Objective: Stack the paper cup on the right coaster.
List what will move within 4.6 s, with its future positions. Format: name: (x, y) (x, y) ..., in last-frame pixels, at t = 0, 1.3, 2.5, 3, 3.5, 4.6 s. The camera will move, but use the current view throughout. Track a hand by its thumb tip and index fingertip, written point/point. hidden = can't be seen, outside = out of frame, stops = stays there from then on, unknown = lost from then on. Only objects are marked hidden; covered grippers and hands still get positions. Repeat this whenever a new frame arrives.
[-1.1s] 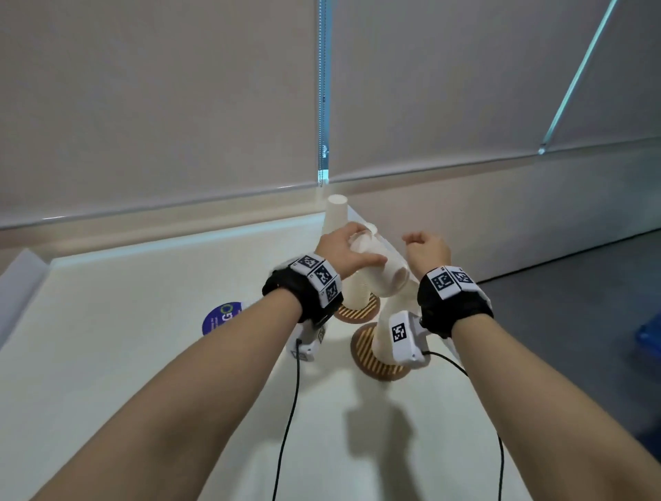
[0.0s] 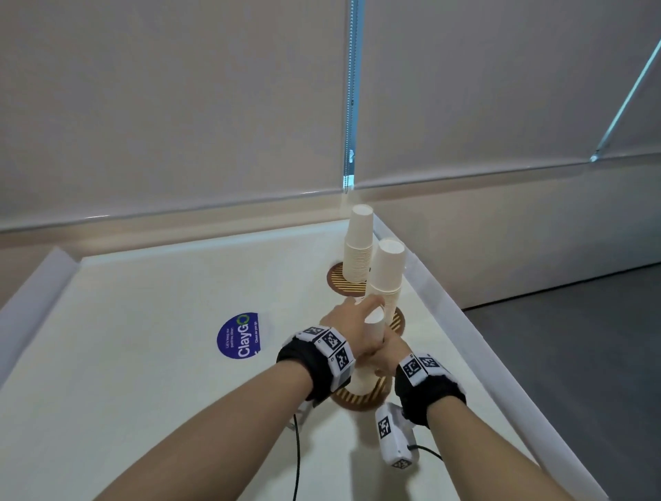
stack of white paper cups: (357, 244) (159, 261) (152, 254) (148, 248) (152, 252) (152, 252)
stack of white paper cups: (366, 364) (403, 301) (403, 301) (403, 301) (395, 291) (320, 246)
round striped wooden coaster: (393, 320) (393, 320) (252, 284) (237, 272) stops
left hand: (382, 333)/(386, 300) (163, 255)/(145, 226) (178, 278)/(149, 274) (179, 282)/(167, 280) (333, 253)/(337, 238) (298, 237)/(309, 206)
right hand: (355, 366)/(364, 335) (316, 294)/(334, 289) (228, 295)/(220, 282) (251, 293)/(251, 297) (345, 324)/(358, 317) (297, 255)/(317, 242)

